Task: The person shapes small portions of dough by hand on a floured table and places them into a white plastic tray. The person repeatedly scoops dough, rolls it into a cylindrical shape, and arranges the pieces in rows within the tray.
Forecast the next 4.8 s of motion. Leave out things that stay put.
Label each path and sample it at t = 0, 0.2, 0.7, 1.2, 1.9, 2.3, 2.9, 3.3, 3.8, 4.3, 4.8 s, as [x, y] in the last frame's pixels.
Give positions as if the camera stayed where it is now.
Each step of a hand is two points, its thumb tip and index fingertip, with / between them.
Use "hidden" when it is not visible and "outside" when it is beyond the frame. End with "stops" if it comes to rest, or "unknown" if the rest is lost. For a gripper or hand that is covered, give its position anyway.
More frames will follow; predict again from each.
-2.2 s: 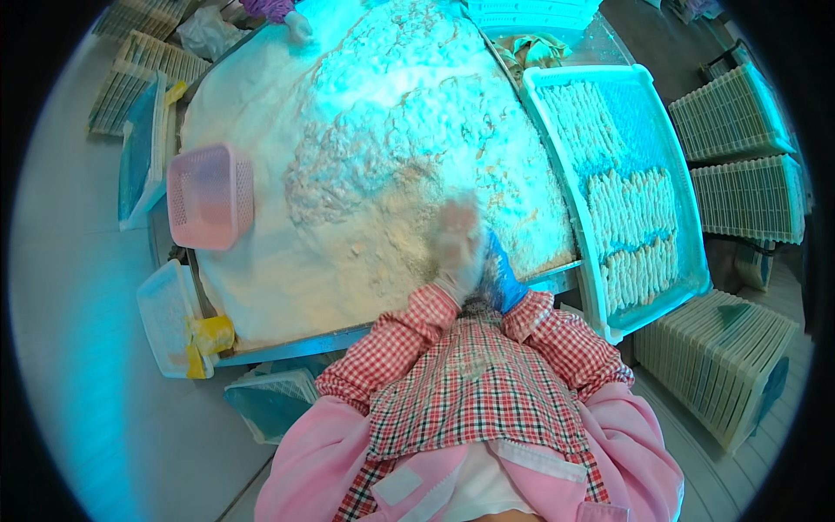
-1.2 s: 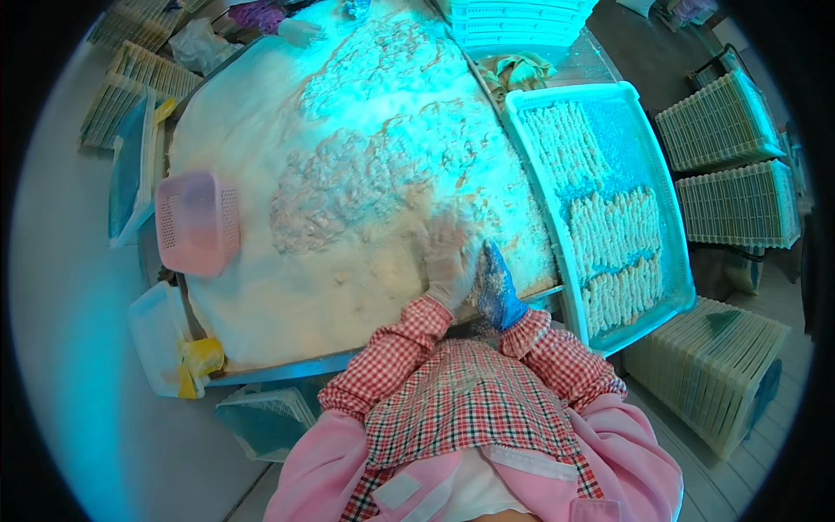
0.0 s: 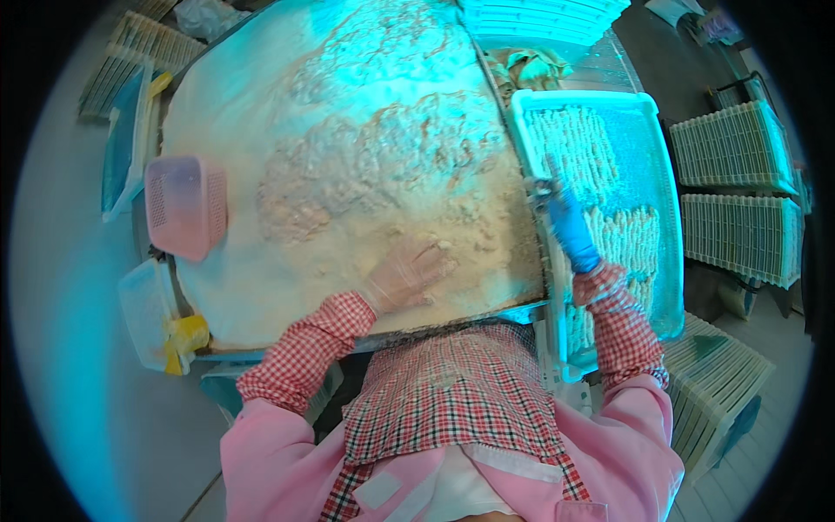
floured dough strip: hidden hidden hidden [376, 249] [356, 259] [399, 260] [421, 266] [437, 270] [445, 284] [658, 301] hidden
left hand: [424, 287]/[443, 258] [396, 279]/[384, 250] [389, 212]/[396, 204] [383, 257]/[383, 246] [368, 277]/[361, 258] [387, 280]/[381, 255] [429, 274]/[421, 239] [393, 270]/[381, 246] [432, 264]/[419, 233] [372, 198]/[389, 180] [379, 243]/[389, 235]
right hand: [551, 189]/[548, 166] [463, 238]/[468, 202] [476, 242]/[482, 210] [442, 235]/[431, 221] [422, 272]/[409, 257] [419, 264]/[417, 254] [438, 268]/[428, 241] [442, 245]/[421, 253] [458, 264]/[440, 251] [673, 287]/[666, 280] [669, 284]/[669, 285]

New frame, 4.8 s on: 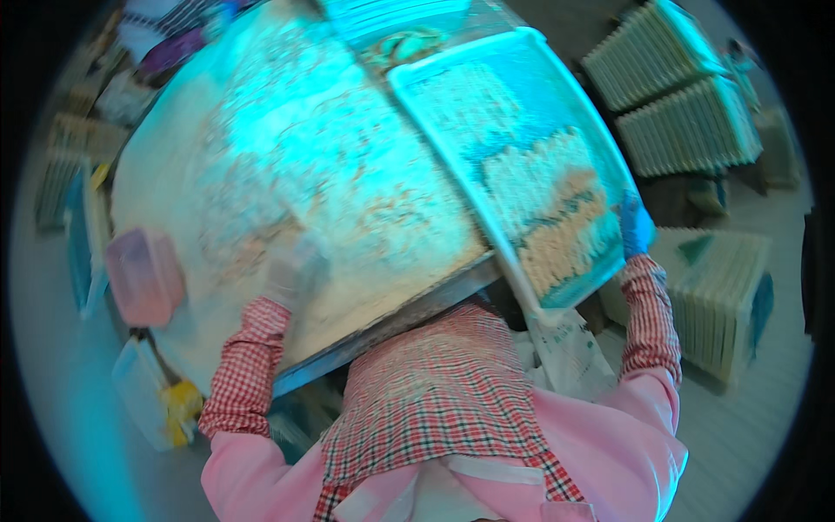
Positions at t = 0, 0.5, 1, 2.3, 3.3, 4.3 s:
floured dough strip: hidden [322, 236] [314, 269] [383, 239] [554, 125] hidden
left hand: [316, 249]/[322, 239] [330, 280]/[321, 267] [317, 278]/[310, 268] [360, 275]/[352, 244] [315, 256]/[321, 241] [311, 285]/[307, 278]
right hand: [624, 197]/[626, 199] [373, 231]/[363, 200] [365, 257]/[349, 230] [388, 213]/[369, 219] [560, 101]/[562, 100] [336, 244]/[315, 239]

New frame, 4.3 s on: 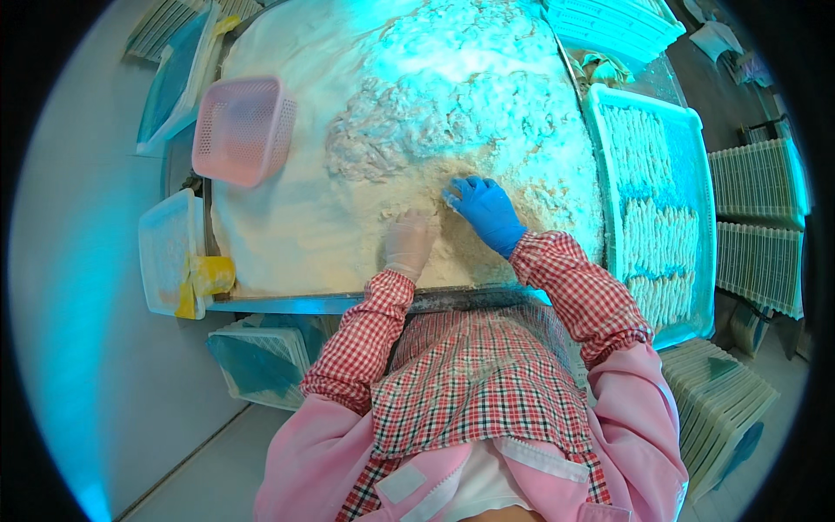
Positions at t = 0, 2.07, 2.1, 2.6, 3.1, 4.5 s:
floured dough strip: hidden [507, 254] [506, 253] [560, 265] [606, 277] hidden
left hand: [426, 226]/[423, 217] [513, 222]/[508, 187] [504, 218]/[496, 183] [487, 219]/[478, 187] [433, 234]/[437, 199] [439, 205]/[433, 198]
right hand: [472, 199]/[455, 184] [534, 229]/[514, 207] [532, 226]/[510, 210] [513, 219]/[486, 206] [627, 268]/[606, 259] [526, 216]/[520, 203]

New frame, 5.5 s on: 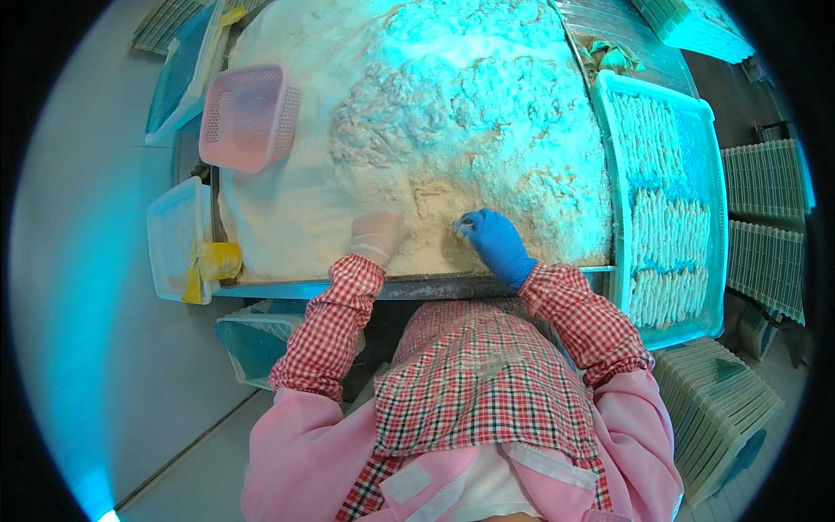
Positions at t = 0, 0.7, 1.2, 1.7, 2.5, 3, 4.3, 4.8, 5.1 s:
floured dough strip: [420, 202] [427, 193] [496, 204] [507, 209] [526, 217] hidden [515, 205] [530, 210] [531, 214]
left hand: [405, 217]/[395, 214] [440, 207]/[431, 193] [489, 225]/[486, 208] [521, 209]/[524, 175] [453, 220]/[447, 198] [538, 213]/[537, 173] [486, 206]/[483, 192] [364, 237]/[352, 228] [429, 218]/[423, 200]
right hand: [470, 234]/[463, 219] [529, 193]/[521, 191] [521, 189]/[497, 184] [523, 213]/[520, 184] [537, 190]/[517, 201] [545, 206]/[517, 186] [543, 197]/[513, 184] [540, 187]/[522, 201] [552, 186]/[526, 192]

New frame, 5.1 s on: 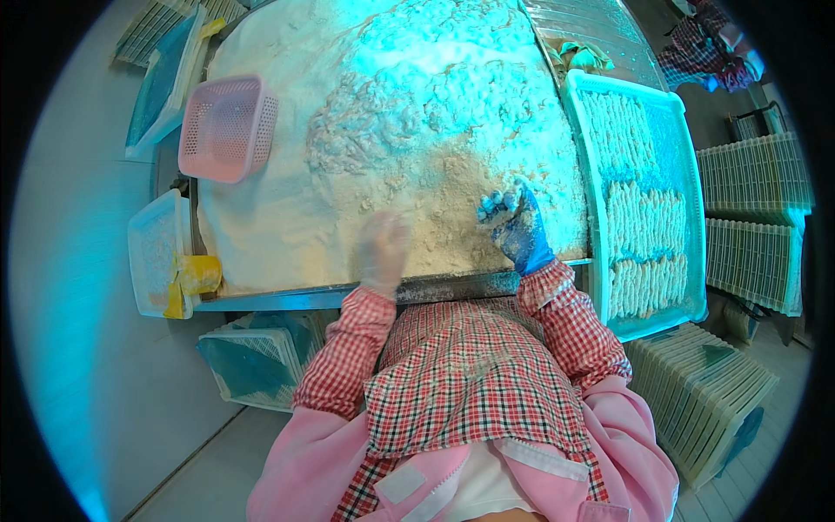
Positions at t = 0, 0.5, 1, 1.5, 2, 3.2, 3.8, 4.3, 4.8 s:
floured dough strip: [505, 213] [587, 223] [648, 233] [691, 243] [682, 232] hidden hidden hidden hidden
floured dough strip: hidden hidden hidden hidden hidden hidden [437, 117] [437, 151] [437, 192]
left hand: [405, 222]/[398, 205] [525, 214]/[522, 175] [520, 204]/[519, 167] [442, 191]/[433, 168] [409, 223]/[403, 198] [413, 209]/[393, 188] [443, 127]/[439, 124] [430, 129]/[426, 122] [413, 207]/[419, 195]
right hand: [525, 184]/[500, 191] [537, 217]/[527, 185] [532, 197]/[503, 181] [696, 221]/[686, 222] [706, 231]/[700, 226] [536, 196]/[552, 174] [516, 188]/[521, 162] [432, 224]/[428, 197] [509, 187]/[507, 149]

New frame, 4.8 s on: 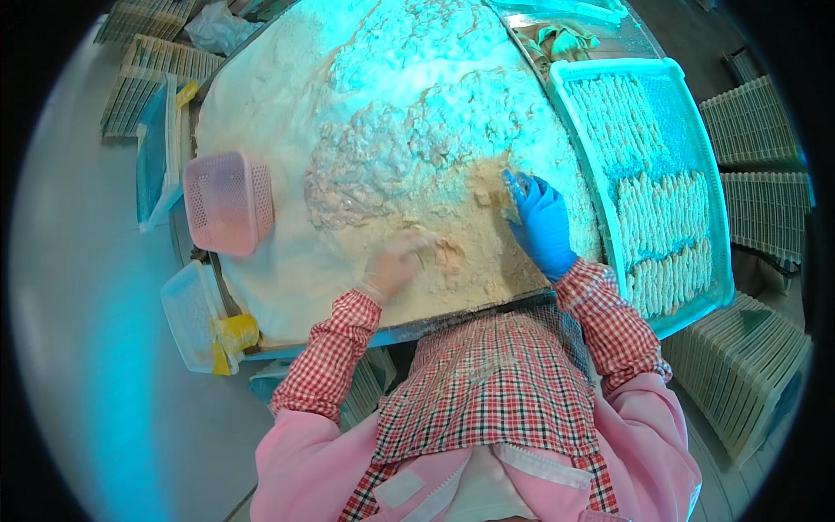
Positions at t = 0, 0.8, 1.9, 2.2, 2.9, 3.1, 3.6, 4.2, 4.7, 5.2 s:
floured dough strip: [446, 254] [446, 254] [425, 270] [443, 265] [489, 249] [494, 245] [478, 240] [476, 244] [486, 248] hidden
left hand: [421, 248]/[425, 234] [411, 254]/[414, 239] [439, 273]/[437, 262] [456, 272]/[451, 258] [457, 216]/[448, 194] [463, 221]/[459, 210] [481, 247]/[474, 224] [481, 249]/[473, 233] [480, 253]/[475, 238] [509, 259]/[509, 219]
right hand: [515, 209]/[505, 171] [477, 259]/[469, 239] [474, 283]/[473, 269] [474, 257]/[472, 263] [520, 220]/[486, 212] [521, 212]/[489, 209] [513, 209]/[483, 208] [496, 221]/[476, 216] [530, 207]/[505, 195] [514, 248]/[506, 214]

